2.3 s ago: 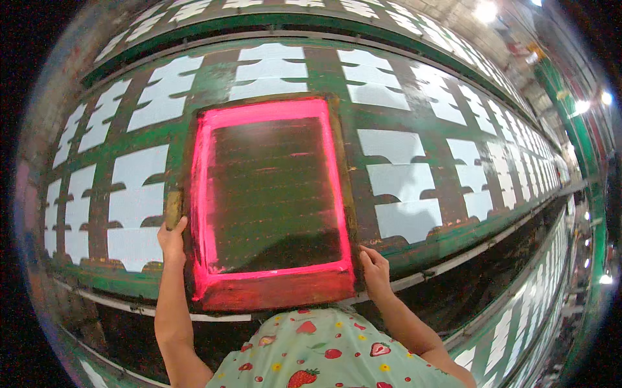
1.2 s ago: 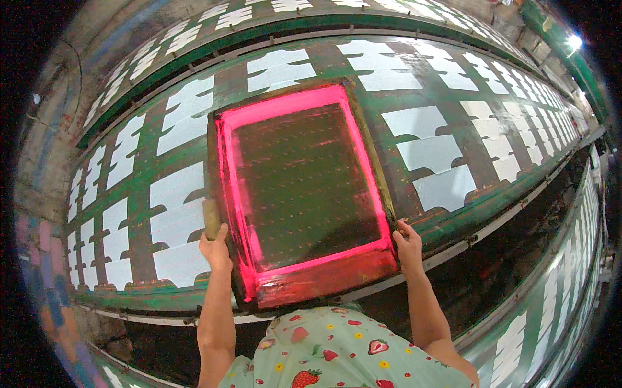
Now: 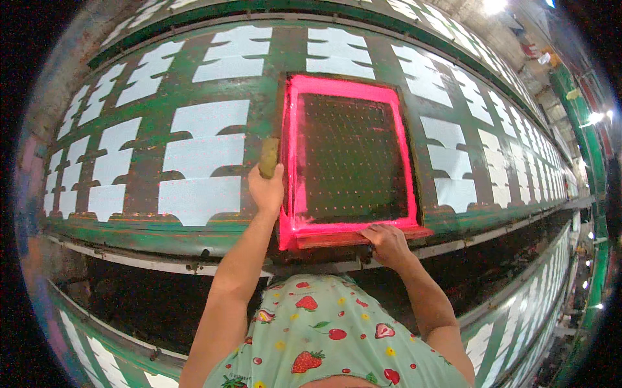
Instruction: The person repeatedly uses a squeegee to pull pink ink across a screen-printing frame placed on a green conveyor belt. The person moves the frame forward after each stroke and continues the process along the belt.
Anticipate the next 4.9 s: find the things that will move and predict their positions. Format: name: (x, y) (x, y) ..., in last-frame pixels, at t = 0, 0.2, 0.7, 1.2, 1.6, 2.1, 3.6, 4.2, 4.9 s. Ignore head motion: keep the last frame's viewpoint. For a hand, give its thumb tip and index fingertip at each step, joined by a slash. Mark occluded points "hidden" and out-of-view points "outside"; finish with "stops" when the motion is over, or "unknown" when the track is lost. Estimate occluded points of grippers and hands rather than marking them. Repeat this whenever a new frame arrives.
screen-printing frame with pink ink: (350, 160) (348, 161) (346, 156) (342, 158) (343, 159) (346, 158) (350, 161) (360, 159) (432, 161)
ink-stained wooden squeegee: (362, 237) (361, 240) (352, 155) (347, 92) (349, 99) (357, 176) (348, 245) (360, 242) (438, 235)
left hand: (280, 165)/(266, 163) (273, 165)/(263, 162) (255, 171)/(256, 169) (249, 178)/(250, 180) (249, 177)/(253, 179) (256, 168)/(257, 167) (262, 165)/(253, 164) (265, 165)/(258, 163) (379, 167)/(368, 164)
right hand: (374, 247)/(362, 230) (369, 246)/(357, 231) (360, 162)/(349, 149) (351, 96)/(344, 90) (351, 100)/(347, 96) (364, 182)/(355, 172) (409, 223)/(408, 216) (425, 216)/(421, 210) (466, 211)/(467, 206)

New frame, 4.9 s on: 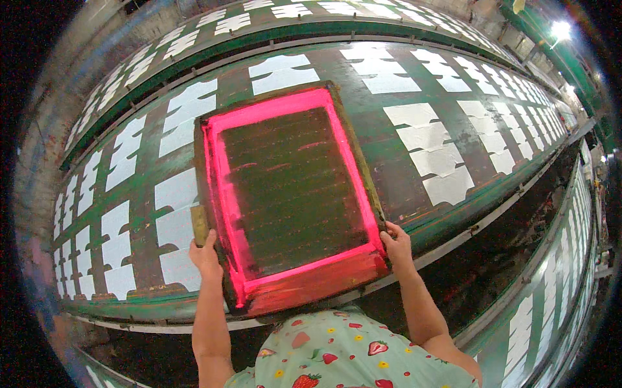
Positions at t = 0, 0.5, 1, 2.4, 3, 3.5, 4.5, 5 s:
screen-printing frame with pink ink: (287, 194) (323, 187) (324, 191) (317, 187) (317, 185) (321, 187) (324, 192) (327, 191)
ink-stained wooden squeegee: (319, 285) (352, 273) (350, 272) (319, 158) (306, 117) (328, 176) (354, 271) (346, 271)
left hand: (212, 231)/(206, 230) (245, 224)/(237, 223) (250, 221)/(243, 224) (237, 230)/(237, 225) (234, 238)/(235, 235) (232, 231)/(237, 228) (247, 221)/(232, 221) (240, 221)/(232, 226)
right hand: (381, 234)/(385, 224) (407, 226)/(410, 216) (370, 281)/(359, 266) (325, 163)/(311, 156) (308, 119)/(299, 116) (330, 179)/(320, 175) (362, 290)/(356, 270) (408, 227)/(406, 221)

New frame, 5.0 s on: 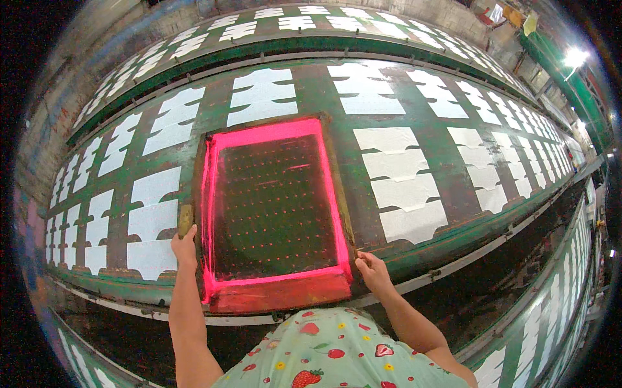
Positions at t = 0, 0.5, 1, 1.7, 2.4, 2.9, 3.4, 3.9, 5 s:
screen-printing frame with pink ink: (274, 211) (274, 211) (293, 200) (397, 190) (395, 191) (401, 186) (403, 188) (400, 185) (398, 186)
ink-stained wooden squeegee: (281, 293) (284, 297) (307, 287) (417, 265) (408, 265) (425, 250) (425, 252) (402, 168) (399, 153)
left hand: (193, 226)/(189, 230) (194, 229)/(189, 230) (200, 218)/(197, 216) (327, 211)/(316, 210) (336, 208)/(327, 207) (345, 202)/(327, 209) (337, 203)/(327, 199) (329, 210)/(321, 206) (327, 211)/(319, 212)
right hand: (357, 260)/(358, 254) (360, 258)/(361, 251) (380, 245)/(381, 235) (456, 230)/(458, 221) (457, 242)/(461, 226) (434, 254)/(424, 245) (434, 256)/(424, 247) (406, 172)/(398, 165) (403, 155)/(393, 151)

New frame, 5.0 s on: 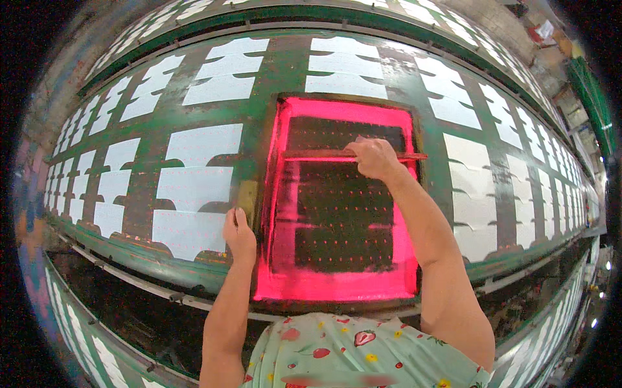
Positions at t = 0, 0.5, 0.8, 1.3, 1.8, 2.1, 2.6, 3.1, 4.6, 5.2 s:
screen-printing frame with pink ink: (342, 196) (342, 208) (343, 206) (338, 200) (344, 204) (353, 202) (414, 198) (470, 203) (475, 212) (471, 206)
ink-stained wooden squeegee: (356, 154) (353, 270) (349, 294) (331, 284) (341, 296) (346, 296) (409, 288) (466, 280) (477, 278) (477, 201)
left hand: (238, 210)/(237, 207) (252, 204)/(243, 195) (256, 202)/(238, 196) (249, 203)/(236, 203) (245, 205)/(233, 207) (248, 206)/(242, 203) (311, 199)/(299, 194) (415, 213)/(403, 209) (424, 209)/(408, 199) (414, 217)/(406, 207)
right hand: (360, 157)/(350, 150) (361, 277)/(351, 265) (344, 303)/(343, 289) (416, 278)/(418, 266) (415, 267)/(416, 259) (425, 268)/(422, 260) (466, 253)/(466, 244) (499, 253)/(499, 245) (481, 282)/(476, 273) (479, 206)/(474, 197)

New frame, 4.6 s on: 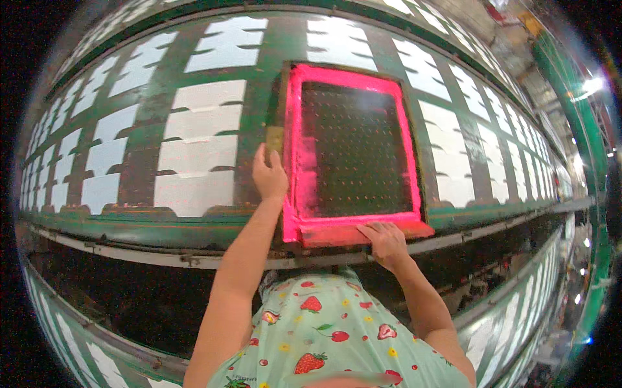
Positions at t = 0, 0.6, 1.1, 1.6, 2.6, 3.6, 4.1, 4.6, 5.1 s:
screen-printing frame with pink ink: (352, 153) (350, 149) (346, 146) (347, 147) (352, 156) (355, 154) (362, 151) (407, 149) (444, 159)
ink-stained wooden squeegee: (365, 234) (359, 143) (351, 85) (356, 89) (365, 230) (355, 235) (362, 235) (409, 224) (448, 226)
left hand: (275, 152)/(262, 145) (262, 159)/(257, 152) (252, 165)/(251, 161) (251, 166)/(252, 164) (279, 152)/(258, 148) (270, 155)/(254, 159) (268, 156)/(258, 155) (327, 147)/(315, 143) (402, 162)/(390, 160)
right hand: (372, 240)/(362, 227) (363, 149)/(353, 139) (353, 88)/(346, 84) (357, 90)/(351, 87) (357, 240)/(356, 225) (415, 215)/(412, 209) (427, 209)/(421, 207) (454, 200)/(450, 197) (474, 206)/(472, 203)

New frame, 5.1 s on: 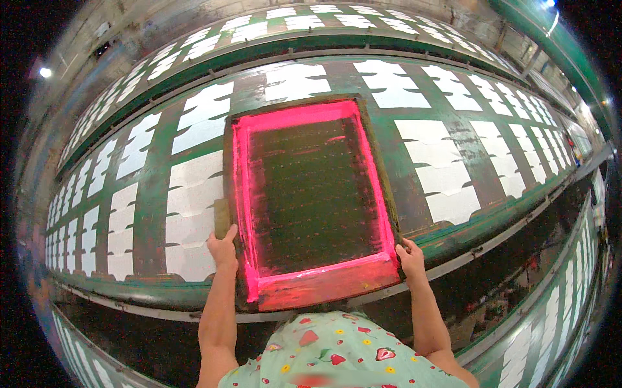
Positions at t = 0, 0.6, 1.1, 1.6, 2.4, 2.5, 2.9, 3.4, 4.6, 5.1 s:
ink-stained wooden squeegee: (329, 286) (334, 282) (336, 272) (336, 280) (313, 144) (312, 135) (313, 126) (321, 168) (329, 283) (336, 286)
left hand: (234, 225)/(227, 224) (247, 224)/(240, 225) (250, 215)/(240, 218) (240, 192)/(236, 195) (233, 200)/(228, 198) (232, 201)/(227, 200) (230, 203)/(227, 202) (233, 197)/(231, 199) (227, 192)/(225, 199) (225, 192)/(224, 206)
right hand: (396, 245)/(399, 238) (378, 273)/(376, 255) (346, 277)/(333, 265) (346, 284)/(332, 272) (315, 145)/(308, 141) (315, 137)/(308, 134) (314, 126)/(306, 123) (325, 168)/(317, 165) (398, 262)/(398, 251) (405, 250)/(404, 247)

